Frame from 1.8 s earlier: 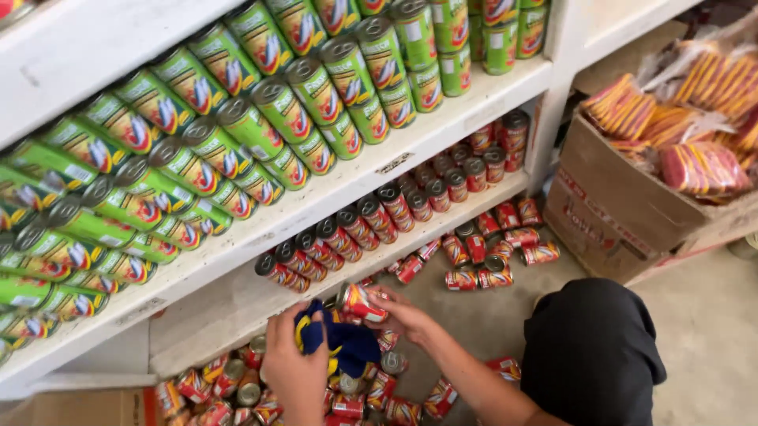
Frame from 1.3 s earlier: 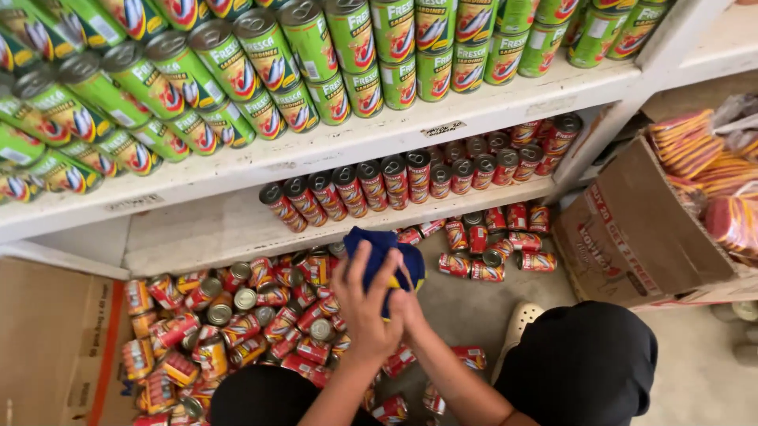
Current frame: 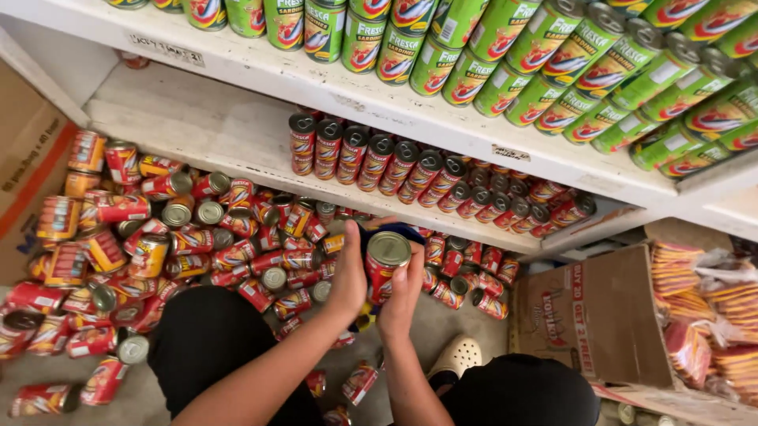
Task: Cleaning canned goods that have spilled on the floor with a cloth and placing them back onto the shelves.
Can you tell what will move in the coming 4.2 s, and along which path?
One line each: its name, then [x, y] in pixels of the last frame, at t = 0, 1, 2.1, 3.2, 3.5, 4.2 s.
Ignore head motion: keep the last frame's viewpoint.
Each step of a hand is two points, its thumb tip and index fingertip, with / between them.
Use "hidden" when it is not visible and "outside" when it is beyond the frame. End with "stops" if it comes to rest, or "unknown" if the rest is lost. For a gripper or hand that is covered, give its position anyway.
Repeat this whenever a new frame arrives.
blue and yellow cloth: [397, 233] [387, 237] [383, 241] [379, 281] [391, 229] [397, 281]
red sardine can: [385, 263] [402, 246] [447, 177] [416, 223] [491, 192] [490, 192]
left hand: [362, 214]/[386, 207] [399, 248]/[390, 226] [407, 168]/[392, 163] [385, 184]/[380, 197] [411, 173]/[389, 176] [440, 231]/[418, 238]
right hand: [399, 270]/[391, 245] [434, 251]/[413, 231] [495, 144]/[448, 151] [397, 253]/[414, 192] [504, 175]/[476, 186] [485, 194]/[505, 189]

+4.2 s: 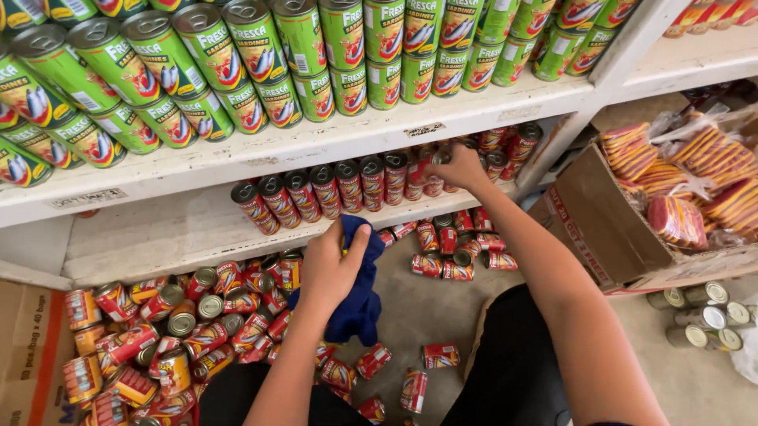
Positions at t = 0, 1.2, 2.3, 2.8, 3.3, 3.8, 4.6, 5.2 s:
blue and yellow cloth: [353, 290] [328, 287] [326, 295] [325, 295] [323, 301] [345, 294] [363, 259] [366, 252]
red sardine can: [426, 166] [405, 162] hidden hidden hidden hidden hidden hidden
red sardine can: [426, 266] [426, 266] [426, 266] [403, 289] [417, 299] hidden hidden [364, 260]
red sardine can: [458, 271] [458, 271] [458, 271] [439, 277] [446, 282] stops
left hand: [369, 230]/[358, 243] [329, 241]/[314, 252] [319, 248]/[303, 268] [323, 248]/[306, 261] [327, 255]/[312, 268] [338, 234]/[329, 239] [353, 231]/[357, 207] [368, 244]/[365, 225]
right hand: [421, 170]/[440, 156] [398, 164]/[400, 155] [444, 226]/[463, 214] [402, 316]/[393, 280] [424, 325]/[411, 294] [343, 275]/[349, 271] [357, 283]/[359, 205] [378, 283]/[366, 222]

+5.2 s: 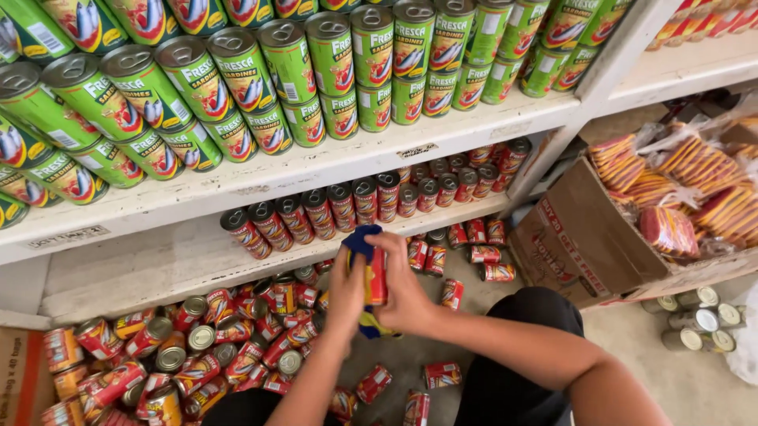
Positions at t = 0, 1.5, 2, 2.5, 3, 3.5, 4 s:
blue and yellow cloth: [365, 266] [328, 296] [367, 275] [362, 279] [362, 278] [378, 270] [385, 333]
red sardine can: [375, 277] [229, 294] [257, 286] [302, 284] [279, 307] [243, 308] [320, 283]
left hand: [367, 259]/[363, 240] [354, 262]/[352, 245] [373, 279]/[368, 269] [343, 258]/[361, 254] [341, 255]/[363, 258] [386, 278]/[378, 265] [353, 256]/[366, 251]
right hand: [379, 298]/[367, 237] [374, 243]/[370, 250] [376, 239]/[372, 235] [353, 255]/[366, 226] [365, 254]/[372, 230] [392, 233]/[376, 228] [335, 294]/[351, 243]

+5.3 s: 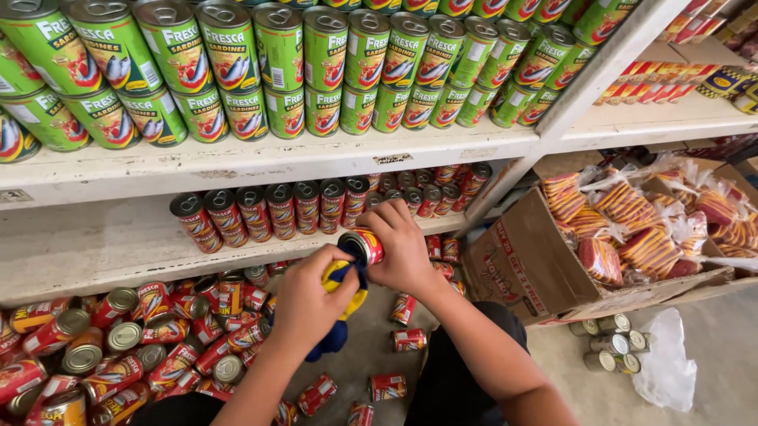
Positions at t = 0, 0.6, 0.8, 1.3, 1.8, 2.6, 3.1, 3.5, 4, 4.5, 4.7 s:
blue and yellow cloth: [336, 305] [330, 321] [317, 308] [315, 303] [334, 317] [252, 341] [267, 313] stops
red sardine can: [362, 247] [362, 251] [354, 252] [363, 239] [366, 231] [405, 174] [394, 170] [391, 173] stops
left hand: [356, 276]/[350, 263] [339, 260]/[337, 250] [339, 247]/[321, 227] [341, 244]/[340, 237] [363, 258]/[338, 227] [326, 300]/[331, 289] [324, 310]/[326, 288] stops
right hand: [356, 248]/[358, 225] [353, 262]/[355, 233] [351, 262]/[351, 223] [363, 264]/[396, 205] [364, 252]/[383, 213] [397, 181]/[417, 155] [393, 170]/[395, 153] [388, 167]/[395, 154] [392, 174]/[398, 154] [389, 175]/[397, 161] [392, 175]/[397, 163]

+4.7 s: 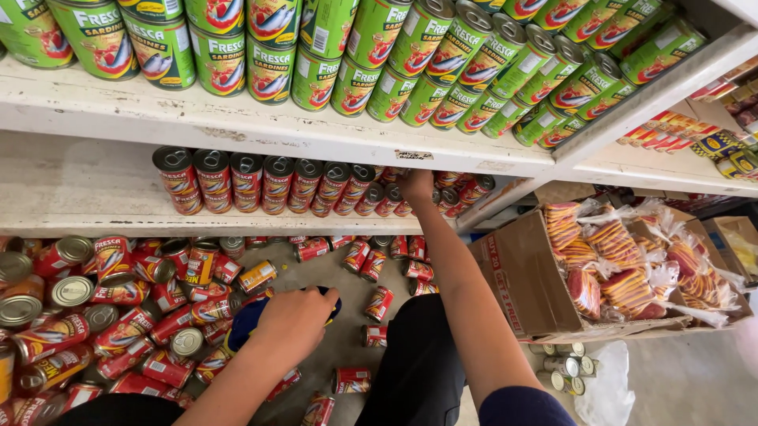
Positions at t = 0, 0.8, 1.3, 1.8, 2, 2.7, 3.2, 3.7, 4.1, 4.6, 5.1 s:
blue and yellow cloth: [246, 322] [248, 327] [229, 340] [248, 328] [243, 330] [278, 255] [352, 241] [313, 281] [348, 258] [330, 275] [330, 301]
red sardine can: hidden hidden hidden hidden hidden [354, 235] [350, 197] [345, 253] [356, 230] [352, 249] [347, 273]
left hand: [312, 323]/[321, 303] [310, 326]/[320, 310] [312, 323]/[316, 314] [314, 322]/[328, 305] [312, 325]/[326, 304] [323, 232]/[307, 207] [384, 278]/[378, 227] [309, 216]/[319, 217] [371, 272]/[345, 238] [358, 266]/[338, 241] [325, 225]/[334, 233]
right hand: [400, 178]/[408, 167] [362, 250]/[361, 247] [291, 348]/[275, 317] [286, 321]/[282, 298] [288, 308]/[287, 290] [373, 224]/[365, 206] [370, 189]/[349, 196] [347, 214]/[348, 213] [353, 237]/[348, 214] [345, 241]/[337, 228] [341, 244]/[356, 236]

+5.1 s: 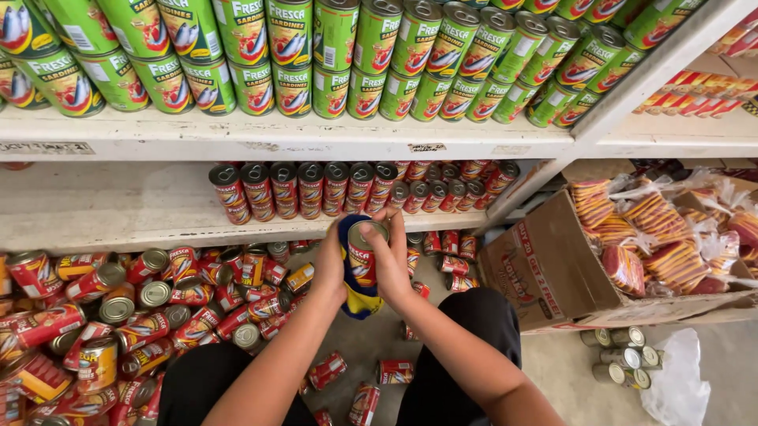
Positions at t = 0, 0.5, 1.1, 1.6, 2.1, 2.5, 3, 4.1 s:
blue and yellow cloth: [356, 284] [340, 289] [353, 253] [351, 277] [363, 298] [360, 318] [320, 260] [347, 251]
red sardine can: [365, 251] [359, 248] [379, 229] [380, 225] [375, 249] [361, 248] [375, 209] [396, 225]
left hand: [346, 214]/[356, 223] [338, 229]/[345, 233] [374, 243]/[361, 225] [386, 257]/[365, 236] [357, 215]/[372, 222] [342, 217]/[355, 228] [375, 238]/[354, 217] [386, 224]/[371, 211]
right hand: [358, 225]/[372, 218] [388, 210]/[369, 221] [391, 210]/[376, 210] [384, 214]/[381, 199] [400, 205]/[386, 212] [398, 198]/[370, 216] [376, 210]/[373, 189] [406, 195]/[386, 207]

